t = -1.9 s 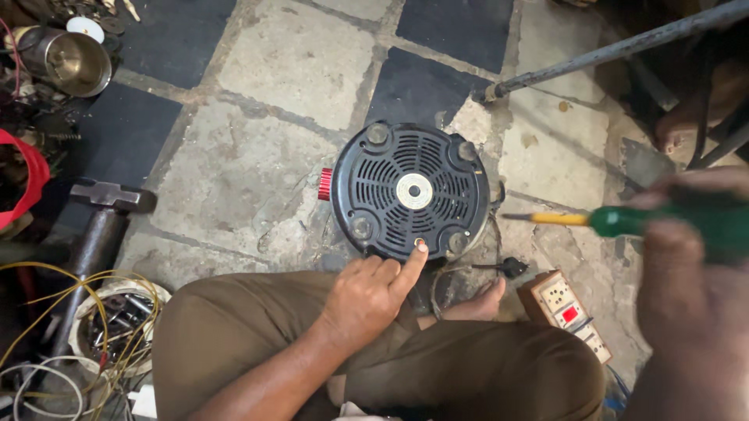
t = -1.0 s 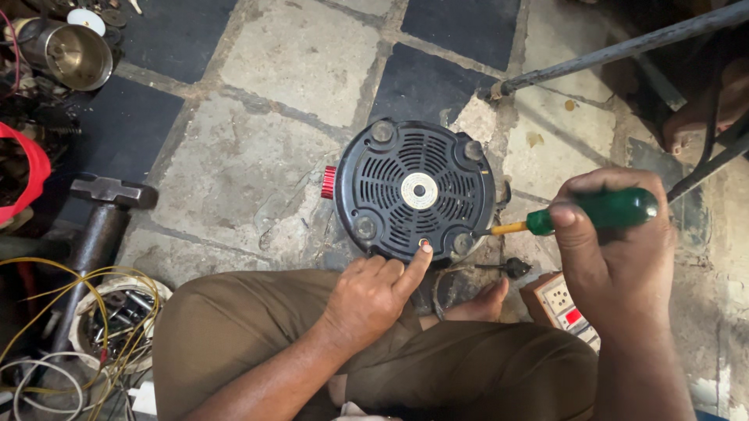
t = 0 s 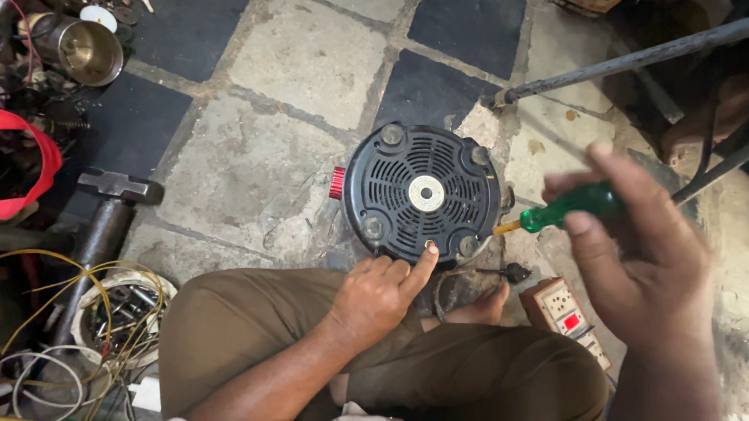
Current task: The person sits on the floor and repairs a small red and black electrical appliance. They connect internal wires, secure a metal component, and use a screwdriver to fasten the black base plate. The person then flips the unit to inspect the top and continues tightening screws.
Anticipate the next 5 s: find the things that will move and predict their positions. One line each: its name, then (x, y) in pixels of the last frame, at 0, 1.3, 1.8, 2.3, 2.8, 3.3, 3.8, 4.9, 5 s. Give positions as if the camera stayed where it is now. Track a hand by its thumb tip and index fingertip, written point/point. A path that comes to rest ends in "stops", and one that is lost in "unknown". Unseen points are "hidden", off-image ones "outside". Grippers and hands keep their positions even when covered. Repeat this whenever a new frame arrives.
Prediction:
green-handled screwdriver with yellow shaft: (552, 214) (546, 211) (543, 223) (547, 215) (552, 235) (550, 227) (544, 228) (627, 280) (628, 279)
left hand: (406, 286)/(433, 249) (428, 288)/(438, 271) (374, 163)/(357, 137) (371, 158)/(357, 131) (368, 159)/(357, 134) (368, 158)/(357, 134) (369, 156)/(357, 135) (293, 167)/(294, 152) (300, 167)/(304, 156)
right hand: (568, 219)/(598, 156) (561, 218)/(585, 168) (549, 220)/(577, 168) (559, 211)/(590, 160) (558, 231)/(581, 176) (570, 233)/(600, 179) (557, 208)/(597, 178) (713, 318)/(722, 294) (716, 319)/(722, 293)

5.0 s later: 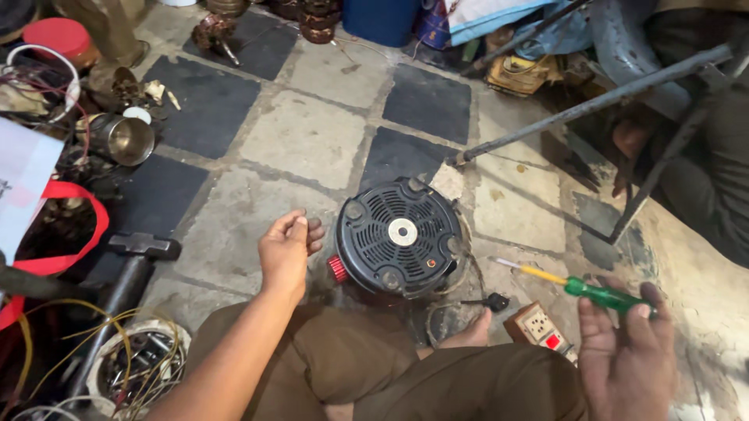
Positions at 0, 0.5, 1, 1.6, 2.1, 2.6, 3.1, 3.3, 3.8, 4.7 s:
green-handled screwdriver with yellow shaft: (579, 288) (526, 273) (483, 248) (430, 221) (422, 208) (427, 203) (406, 187) (396, 187) (387, 196) (372, 187)
left hand: (302, 220)/(305, 212) (314, 225)/(318, 226) (323, 226)/(332, 224) (336, 228)/(349, 233) (338, 226)/(346, 234) (348, 226)/(356, 230) (363, 232)/(357, 224) (360, 227)/(353, 220) (361, 228)/(352, 226) (364, 235)/(347, 220)
right hand: (648, 308)/(649, 289) (590, 284)/(583, 265) (539, 248)/(544, 227) (477, 217)/(500, 189) (436, 212)/(486, 164) (441, 203)/(495, 161) (413, 189)/(448, 126) (402, 192)/(427, 126) (391, 202)/(410, 142) (374, 193)/(380, 132)

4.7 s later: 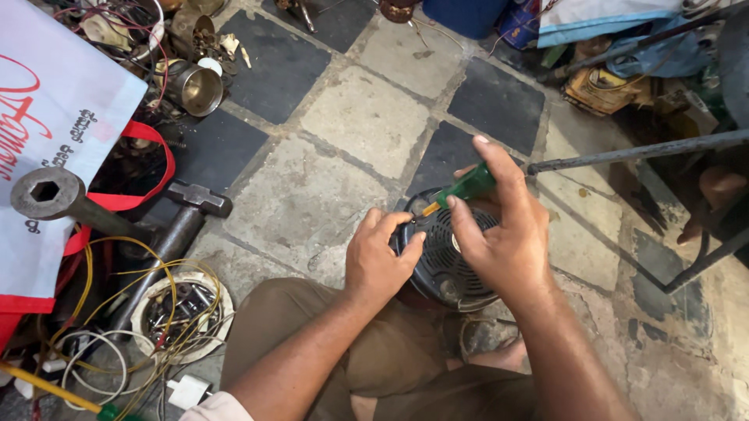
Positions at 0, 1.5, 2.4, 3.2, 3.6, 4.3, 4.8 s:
left hand: (422, 236)/(407, 217) (423, 242)/(397, 200) stops
right hand: (453, 199)/(483, 137) (450, 183)/(456, 132) (453, 184)/(472, 134) (448, 177)/(451, 127) (453, 172)/(468, 120) (443, 189)/(454, 134) (435, 203)/(453, 149)

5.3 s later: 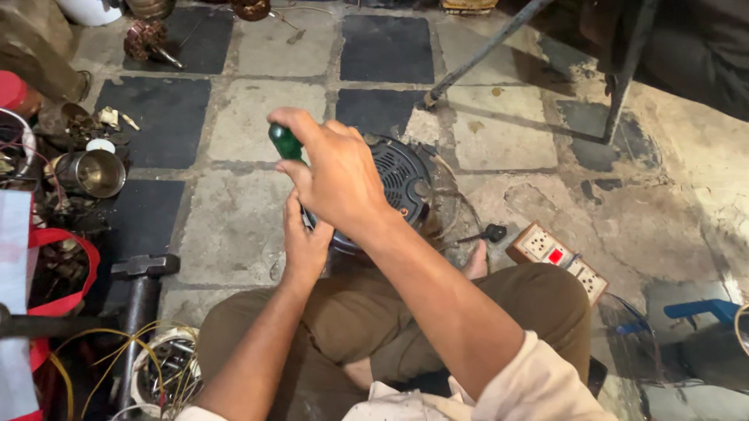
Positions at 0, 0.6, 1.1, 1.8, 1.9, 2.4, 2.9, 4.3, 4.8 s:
red and black mixer grinder base: (374, 193) (366, 200) (360, 197) (297, 194) (294, 195) (416, 211) (523, 206) (391, 220) (360, 190)
green-handled screwdriver with yellow shaft: (287, 143) (561, 164) (662, 376) (605, 319) (535, 293) hidden hidden hidden (417, 212)
power cord with black plug: (451, 210) (451, 210) (451, 210) (451, 210) (451, 210) hidden hidden (489, 206) (469, 230)
left hand: (335, 209)/(307, 180) (321, 197)/(305, 184) (306, 193)/(293, 195) (226, 194)/(245, 200) (225, 195)/(249, 200) (435, 235)/(417, 202) (451, 249)/(449, 229) (338, 189)/(325, 169) (298, 161)/(312, 153)
right hand: (279, 170)/(277, 119) (568, 153)/(611, 117) (684, 349)/(684, 336) (610, 268)/(589, 252) (520, 247)/(511, 230) (413, 213)/(407, 226) (433, 211)/(428, 219) (454, 202)/(438, 189) (406, 228)/(417, 184)

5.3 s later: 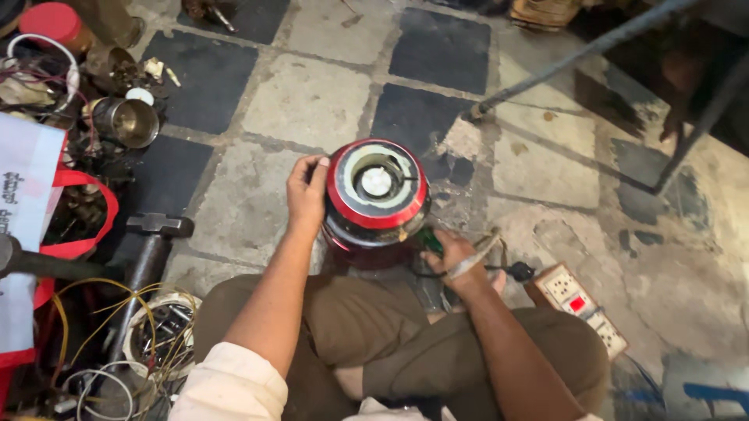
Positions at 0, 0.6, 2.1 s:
red and black mixer grinder base: (376, 201) (375, 202) (393, 214)
green-handled screwdriver with yellow shaft: (431, 241) (450, 260) hidden
power cord with black plug: (477, 255) (484, 265) (410, 209)
left hand: (322, 158)/(324, 156) (435, 265)/(438, 257) (313, 193)/(339, 189)
right hand: (423, 254)/(432, 227) (444, 305)/(450, 297) (426, 216)/(427, 198)

